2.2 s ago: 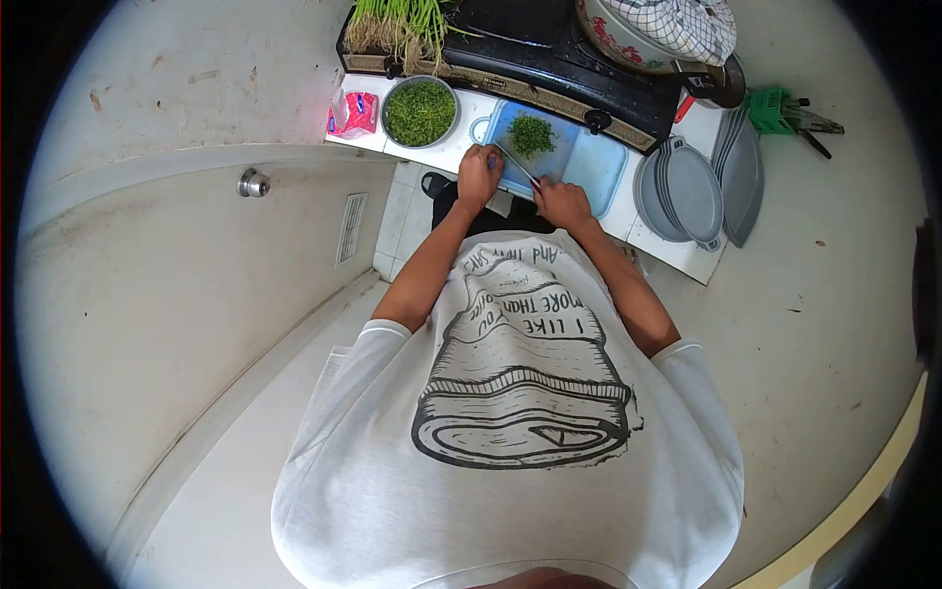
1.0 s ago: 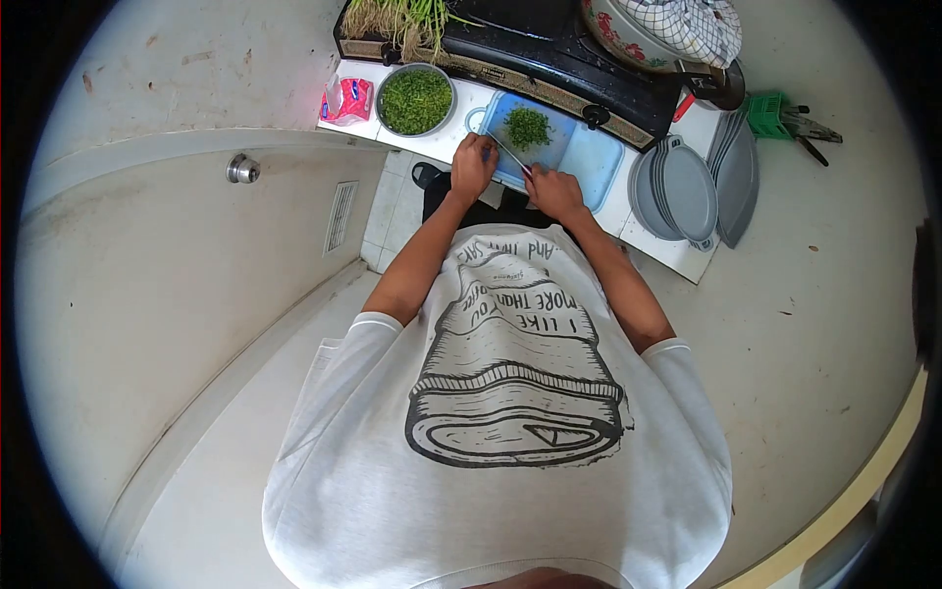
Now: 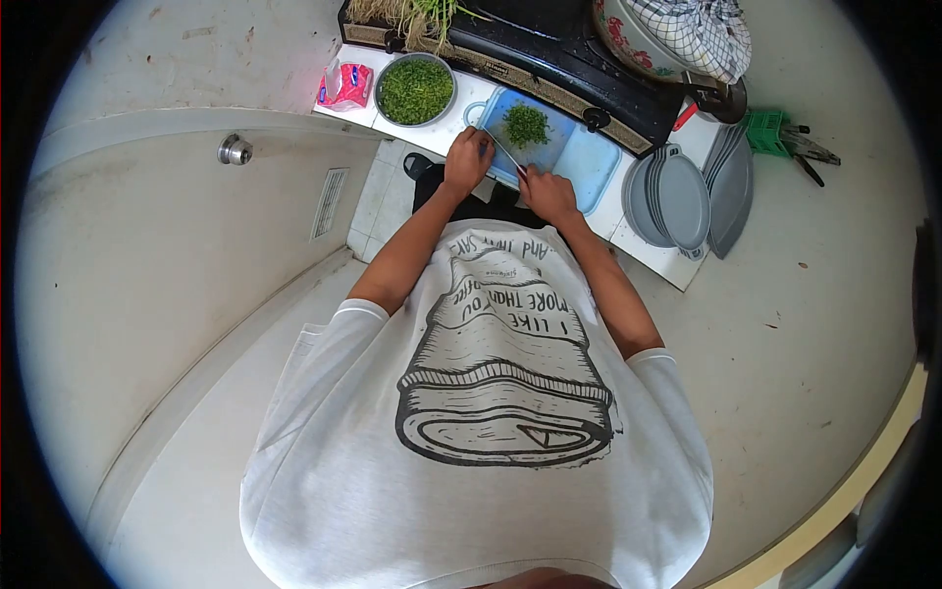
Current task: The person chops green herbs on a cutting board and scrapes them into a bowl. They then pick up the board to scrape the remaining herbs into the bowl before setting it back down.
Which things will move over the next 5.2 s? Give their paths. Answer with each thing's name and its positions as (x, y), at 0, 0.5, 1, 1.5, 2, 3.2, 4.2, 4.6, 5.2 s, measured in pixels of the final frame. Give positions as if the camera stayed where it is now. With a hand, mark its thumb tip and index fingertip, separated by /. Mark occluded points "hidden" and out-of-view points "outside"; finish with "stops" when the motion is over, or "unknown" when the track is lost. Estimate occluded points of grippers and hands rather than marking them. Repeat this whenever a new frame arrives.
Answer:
right hand: (522, 181)/(533, 178) (535, 186)/(546, 185) (528, 188)/(541, 186) (523, 178)/(536, 180) (521, 177)/(534, 178) (519, 190)/(533, 188) (520, 189)/(532, 192) (515, 193)/(526, 196) (511, 186)/(523, 189)

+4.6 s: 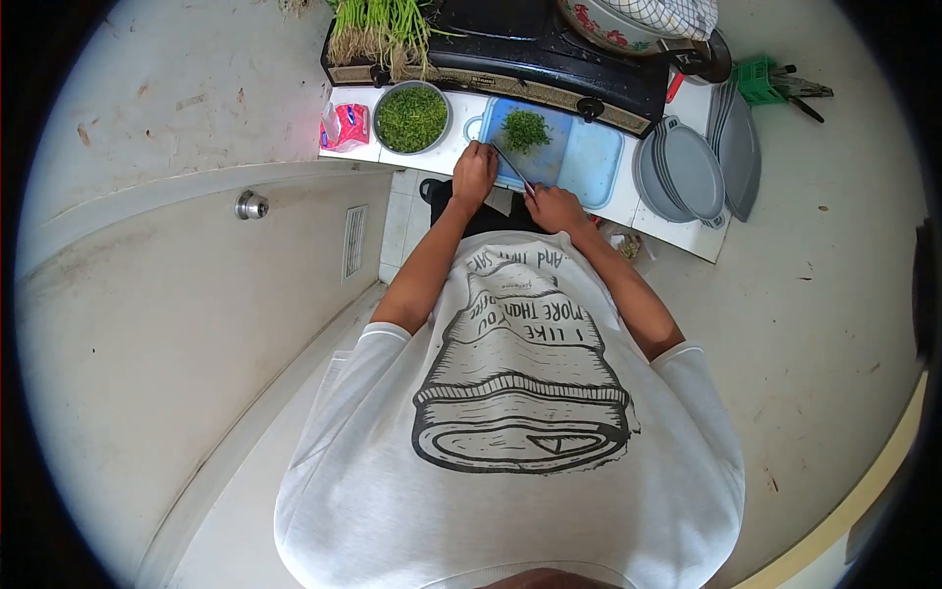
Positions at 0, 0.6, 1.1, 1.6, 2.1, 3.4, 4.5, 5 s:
left hand: (494, 155)/(492, 153) (491, 160)/(494, 155) (489, 161)/(493, 157) (491, 155)/(491, 151) (491, 156)/(492, 153) (489, 166)/(492, 158) stops

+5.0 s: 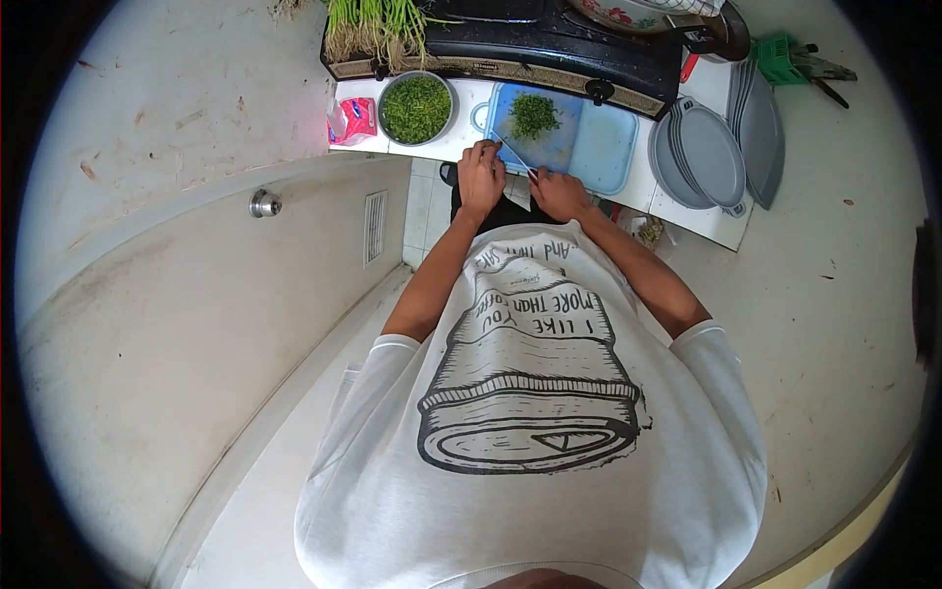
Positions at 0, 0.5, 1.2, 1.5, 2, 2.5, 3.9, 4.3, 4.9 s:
blue plastic cutting board: (561, 137) (561, 137) (561, 137) (561, 137) (561, 137) (561, 137) (548, 179) (525, 211) (489, 232)
red-handled kitchen knife: (524, 162) (520, 162) (525, 165) (538, 149) (576, 152) (577, 157) (610, 243) (594, 270) (546, 145)
pile of chopped green herbs: (534, 115) (534, 115) (534, 115) (534, 115) (534, 115) (534, 115) (525, 159) (503, 188) (461, 219)
left hand: (497, 161)/(500, 146) (497, 163)/(500, 146) (494, 159)/(496, 143) (489, 143)/(487, 126) (522, 140)/(541, 113) (531, 155)/(544, 115) (484, 152)/(464, 144) (451, 170)/(465, 171) (413, 211)/(431, 210)
right hand: (532, 184)/(545, 179) (527, 180)/(541, 177) (536, 185)/(548, 182) (544, 167)/(557, 166) (589, 176)/(599, 171) (592, 181)/(600, 176) (598, 240)/(607, 246) (570, 274)/(579, 278) (558, 160)/(564, 155)

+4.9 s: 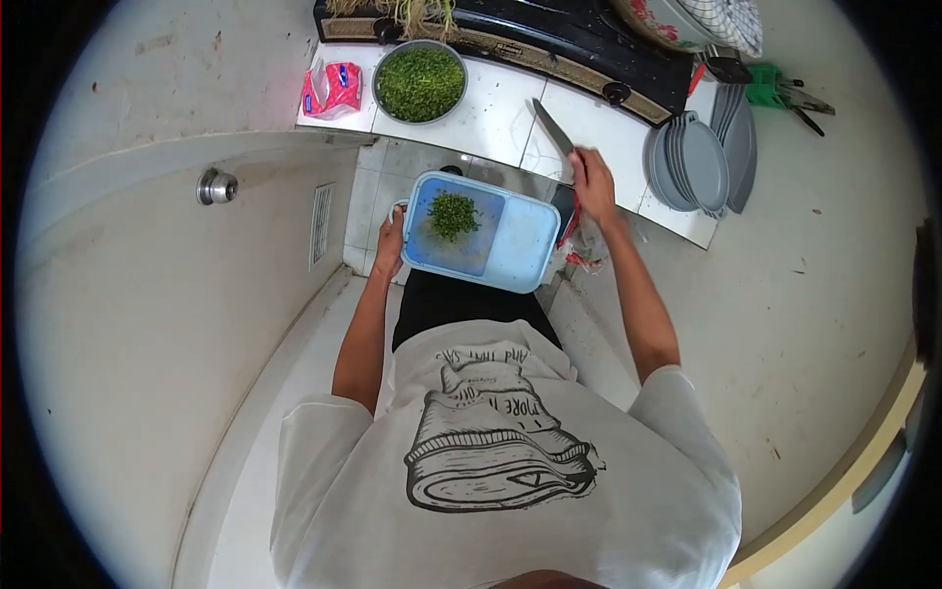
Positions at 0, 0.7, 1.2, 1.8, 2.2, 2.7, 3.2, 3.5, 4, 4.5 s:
blue plastic cutting board: (480, 231) (470, 204) (471, 203) (466, 215) (467, 225) (461, 177) (450, 154) (445, 150) (445, 142) (449, 141)
red-handled kitchen knife: (561, 140) (526, 101) (504, 123) (513, 180) (528, 181) (515, 149) (487, 124) (473, 126) (464, 122) (459, 82)
pile of chopped green herbs: (452, 215) (445, 189) (445, 186) (444, 200) (432, 214) (424, 158) (419, 129) (413, 124) (392, 103) (407, 99)
left hand: (396, 205)/(413, 205) (392, 183)/(409, 184) (393, 179)/(411, 180) (391, 195)/(410, 199) (370, 229)/(392, 220) (352, 169)/(379, 165) (350, 134)/(377, 136) (343, 130)/(374, 133) (346, 121)/(377, 125) (350, 120)/(380, 125)
right hand: (575, 157)/(576, 152) (543, 108)/(541, 99) (526, 130)/(520, 119) (534, 195)/(533, 181) (548, 200)/(551, 188) (540, 169)/(543, 155) (512, 143)/(515, 127) (496, 144)/(500, 129) (490, 136)/(493, 120) (482, 94)/(482, 82)

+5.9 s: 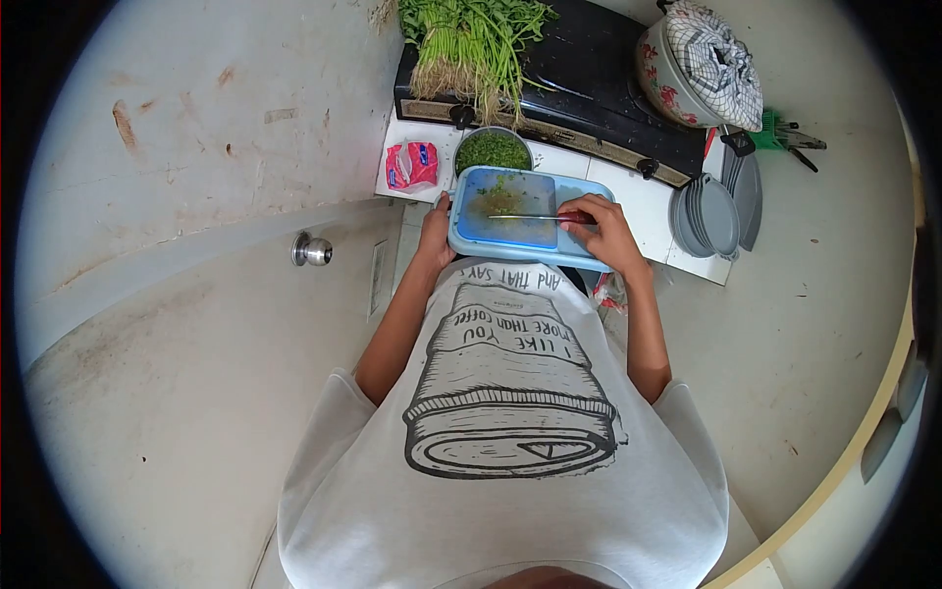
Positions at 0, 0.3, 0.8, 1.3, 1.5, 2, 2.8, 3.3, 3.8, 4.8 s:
red-handled kitchen knife: (545, 216) (529, 188) (544, 223) (531, 173) (529, 211) (528, 188) (532, 195) (548, 232) (533, 231) (537, 214)
right hand: (567, 229)/(564, 215) (551, 197)/(548, 186) (566, 229)/(562, 214) (551, 184)/(549, 173) (553, 220)/(548, 205) (548, 187)/(547, 176) (557, 207)/(553, 196) (582, 240)/(577, 229) (561, 242)/(558, 231) (569, 226)/(566, 216)

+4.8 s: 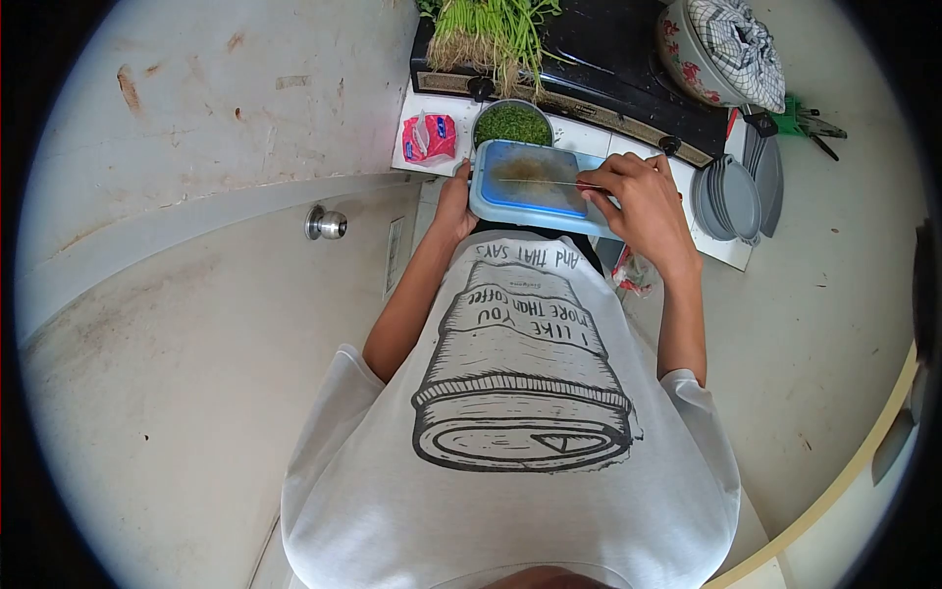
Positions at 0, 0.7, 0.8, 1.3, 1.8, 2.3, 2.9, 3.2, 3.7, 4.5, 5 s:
red-handled kitchen knife: (559, 183) (512, 138) (509, 127) (519, 122) (544, 139) (596, 142) (552, 130) (590, 143) (550, 131) (544, 134) (544, 147)
right hand: (592, 196)/(589, 186) (536, 127)/(527, 128) (530, 117)/(520, 117) (543, 115)/(536, 110) (568, 145)/(564, 134) (623, 143)/(617, 135) (578, 134)/(573, 124) (612, 147)/(607, 138) (575, 134)/(571, 123) (570, 143)/(567, 133) (567, 153)/(562, 143)

